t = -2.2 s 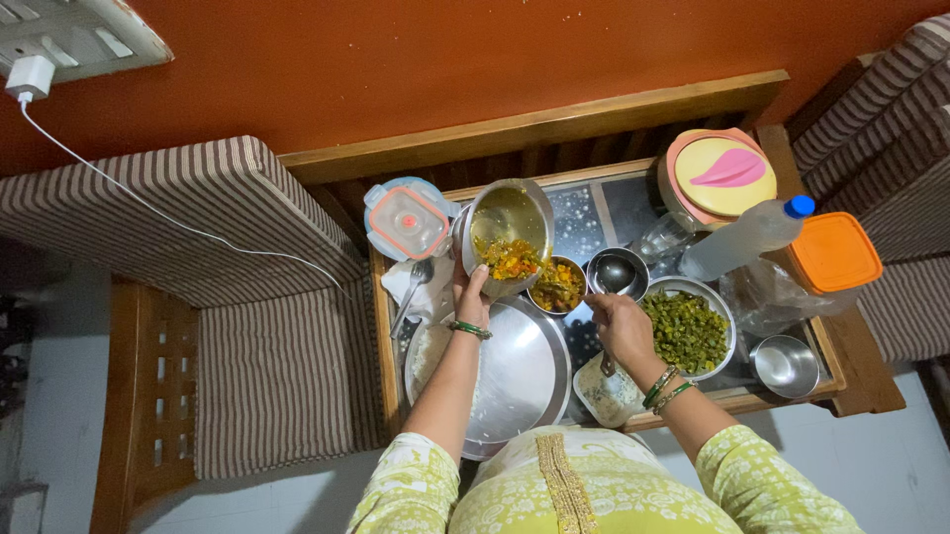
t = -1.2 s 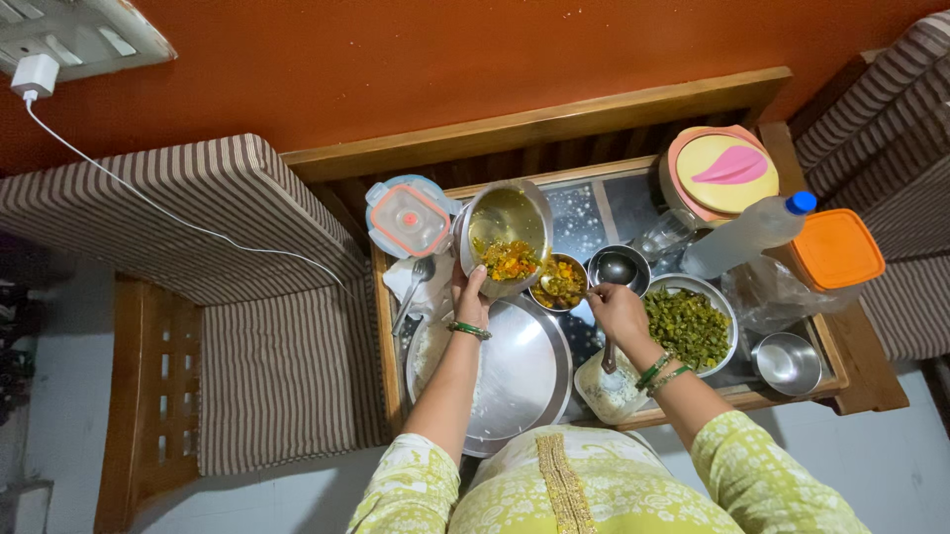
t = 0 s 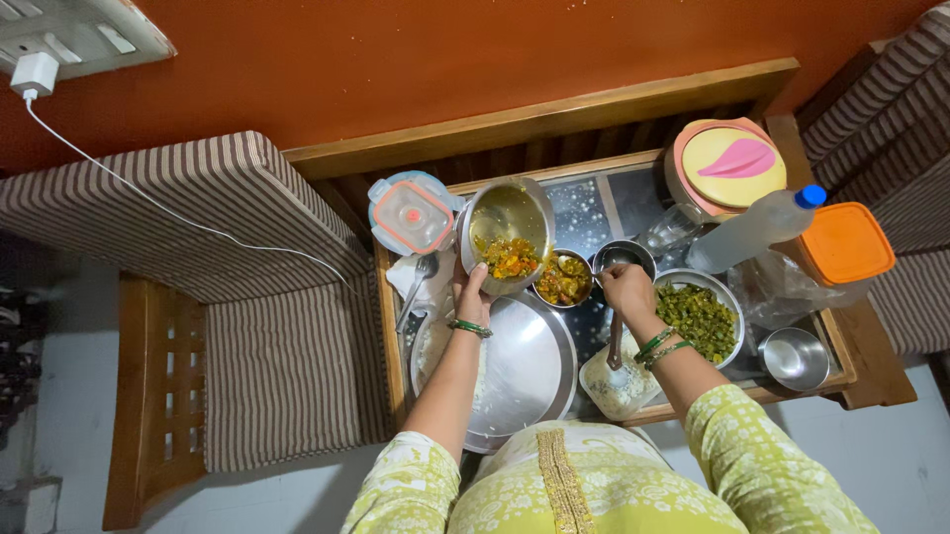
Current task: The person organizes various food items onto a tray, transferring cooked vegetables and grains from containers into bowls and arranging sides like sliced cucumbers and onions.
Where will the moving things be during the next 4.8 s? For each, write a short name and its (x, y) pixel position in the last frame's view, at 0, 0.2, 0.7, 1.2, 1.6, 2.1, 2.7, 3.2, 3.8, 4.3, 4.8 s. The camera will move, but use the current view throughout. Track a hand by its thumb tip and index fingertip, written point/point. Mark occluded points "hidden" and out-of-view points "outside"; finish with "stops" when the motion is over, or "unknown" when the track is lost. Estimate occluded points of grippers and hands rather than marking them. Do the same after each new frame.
steel serving pot of vegetable curry: (508, 233) (508, 232) (510, 233) (510, 233) (509, 236) (509, 241) (532, 244) (541, 241) (587, 206) (602, 185) (602, 180)
steel curry spoon: (579, 274) (580, 273) (577, 299) (582, 293) (589, 282) (587, 255) (564, 265) (570, 261) (627, 210) stops
left hand: (482, 267)/(469, 244) (483, 267)/(471, 244) (484, 267)/(471, 244) (483, 268)/(471, 243) (483, 268)/(472, 245) (479, 269)/(475, 254) (490, 265)/(503, 259) (497, 262)/(510, 258) (537, 227)/(541, 224) (565, 208)/(563, 205) (566, 211)/(557, 202)
right hand: (603, 273)/(605, 276) (602, 282)/(602, 278) (589, 307)/(587, 302) (607, 305)/(602, 298) (614, 295)/(612, 288) (612, 270)/(610, 266) (582, 263)/(591, 257) (588, 260)/(601, 255) (683, 271)/(692, 262) (699, 319)/(706, 305) (693, 332)/(699, 316)

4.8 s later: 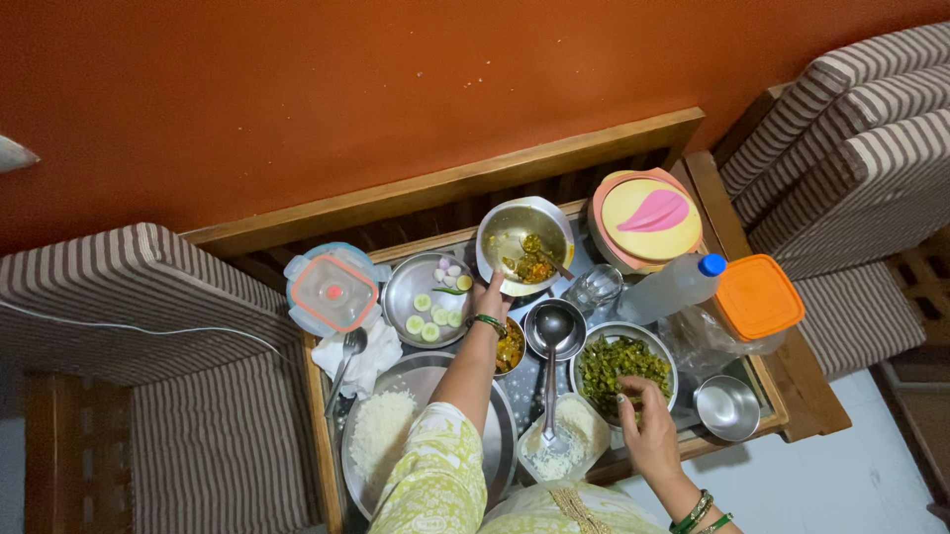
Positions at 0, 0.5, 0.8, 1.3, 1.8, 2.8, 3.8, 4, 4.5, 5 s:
left hand: (499, 270)/(492, 260) (503, 270)/(502, 280) (507, 274)/(508, 281) (430, 342)/(430, 341) (412, 347)/(406, 340) (457, 355)/(482, 366) (314, 311)/(307, 314) (310, 310)/(298, 323) (317, 312)/(307, 313) (373, 340)/(369, 342)
right hand: (622, 400)/(626, 382) (616, 410)/(619, 392) (612, 411)/(616, 394) (555, 385)/(559, 372) (494, 364)/(492, 356) (459, 355)/(453, 330) (519, 385)/(519, 360) (516, 384)/(517, 357) (514, 389)/(512, 362) (521, 402)/(521, 376)

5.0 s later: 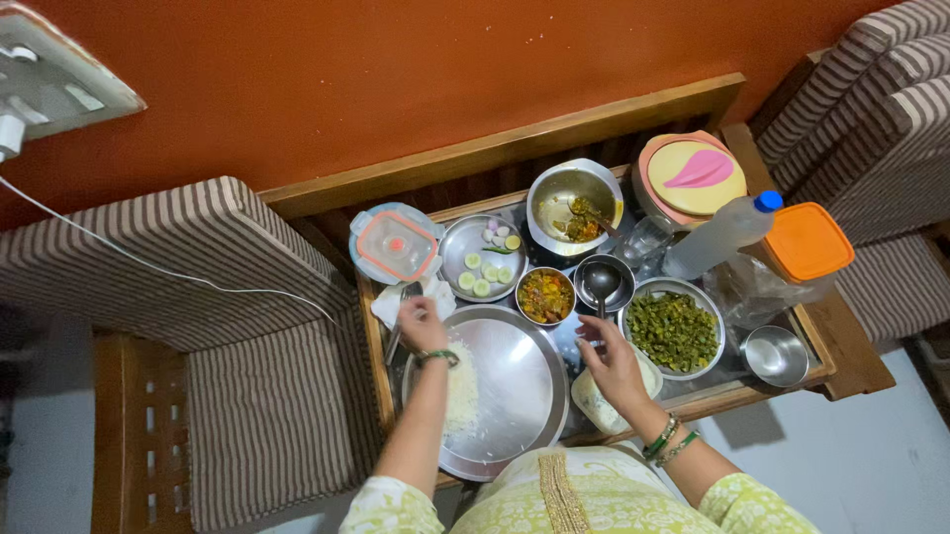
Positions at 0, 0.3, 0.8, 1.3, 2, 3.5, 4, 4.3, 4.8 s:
small steel bowl of curry: (545, 295) (545, 295) (545, 295) (545, 295) (545, 295) (529, 291) (559, 312) (573, 325) (546, 337)
left hand: (426, 297)/(422, 299) (524, 355)/(517, 361) (642, 386)/(644, 376) (592, 404)/(583, 384) (507, 415)/(499, 408) (414, 438)/(398, 435) (521, 374)/(505, 339) (517, 372)/(505, 335) (498, 361)/(480, 325)
right hand: (580, 342)/(580, 318) (623, 358)/(627, 356) (651, 346)/(632, 340) (593, 324)/(598, 327) (575, 282)/(578, 271) (547, 270)/(551, 270) (582, 298)/(586, 292) (599, 310)/(602, 306) (569, 319)/(573, 316)

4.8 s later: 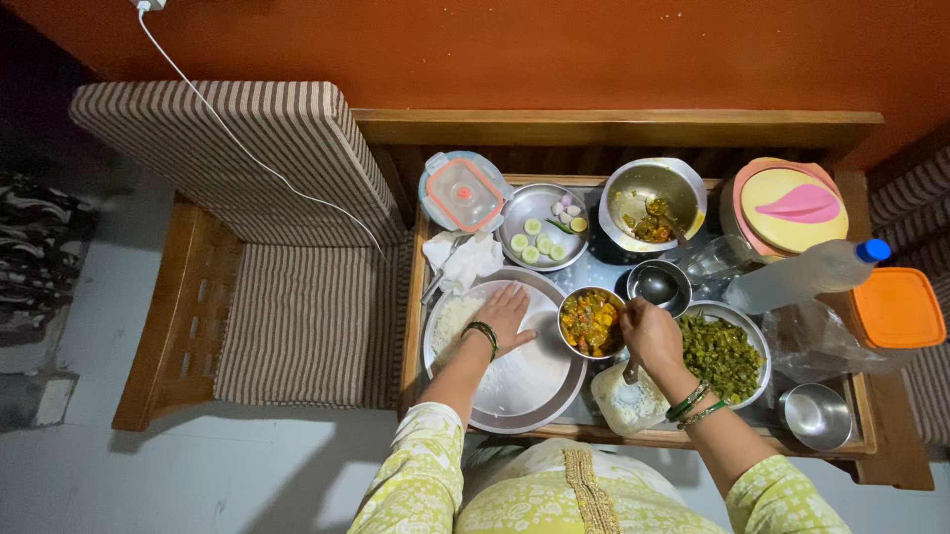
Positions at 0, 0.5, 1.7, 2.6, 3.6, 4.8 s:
small steel bowl of curry: (592, 323) (571, 322) (520, 298) stops
left hand: (534, 334)/(525, 294) (522, 330)/(521, 293) (438, 323)/(429, 309) (433, 321)/(429, 311) (431, 331)/(425, 314) (441, 339)/(432, 311)
right hand: (621, 313)/(625, 311) (600, 312)/(604, 309) (548, 288)/(549, 290) (543, 289)/(545, 283) (577, 266)/(566, 258) (568, 217)/(568, 192)

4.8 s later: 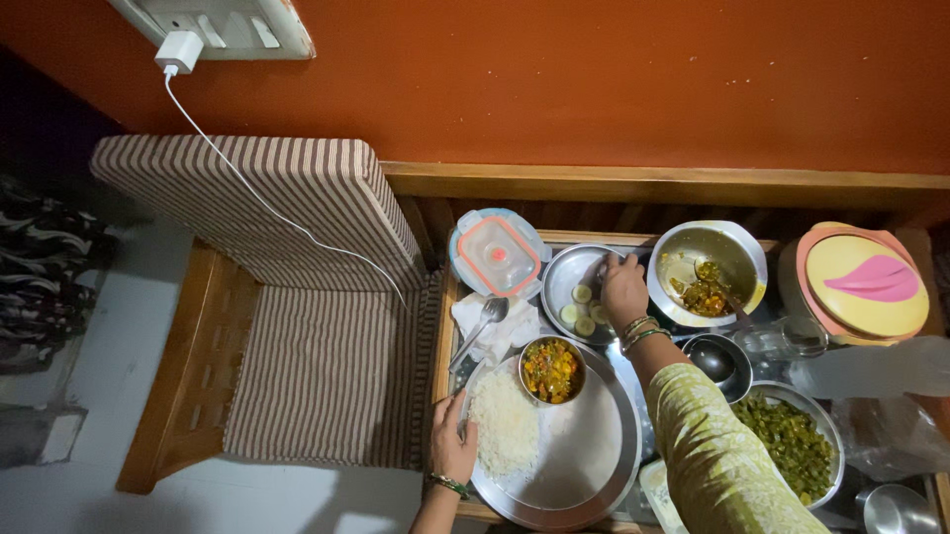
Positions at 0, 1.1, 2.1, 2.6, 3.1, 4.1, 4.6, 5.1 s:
purple onion pieces: (606, 268) (579, 260) stops
right hand: (609, 289)/(609, 262) (582, 277)/(570, 253) (596, 320)/(594, 298) (585, 316)/(592, 293) (579, 309)/(573, 293) (605, 299)/(606, 294) (603, 299)/(604, 296) (612, 295)/(606, 288)

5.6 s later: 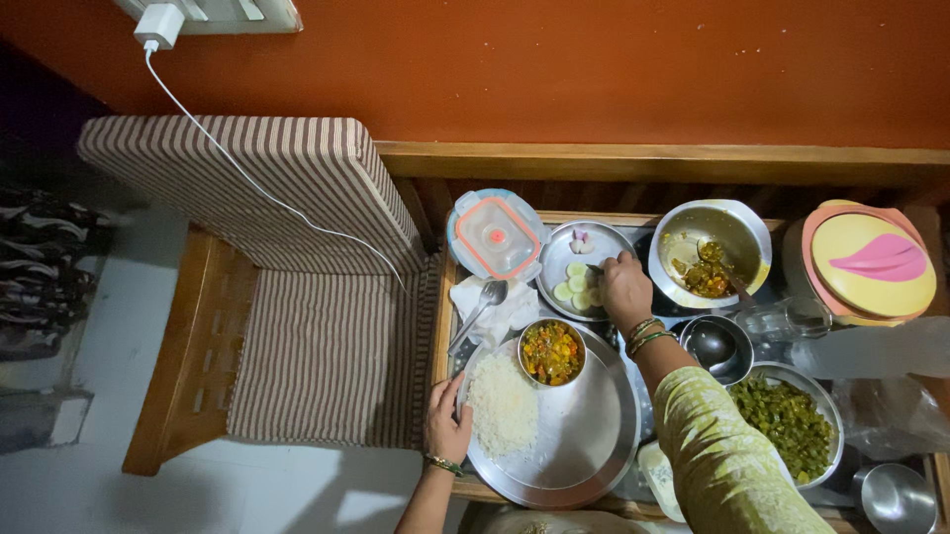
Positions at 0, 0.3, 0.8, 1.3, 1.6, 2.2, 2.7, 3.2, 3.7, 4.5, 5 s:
green chili: (594, 267) (582, 256) (546, 265) (556, 260) stops
left hand: (466, 405)/(460, 373) (465, 405)/(458, 373) (466, 408)/(460, 375) (467, 407)/(461, 374) (468, 406)/(461, 373) (466, 408)/(460, 375) (468, 407)/(461, 373) (467, 407)/(460, 372) (456, 402)/(451, 373) (554, 453)/(547, 435) (644, 476)/(637, 475)
right hand: (602, 278)/(605, 270) (590, 275)/(589, 257) (558, 267)/(560, 261) (620, 268)/(619, 261) (604, 258)/(604, 259) (584, 241)/(585, 233) (559, 253)/(560, 249) (559, 247)/(561, 241) (598, 312)/(599, 310) (666, 455)/(652, 435) (734, 509)/(740, 501)

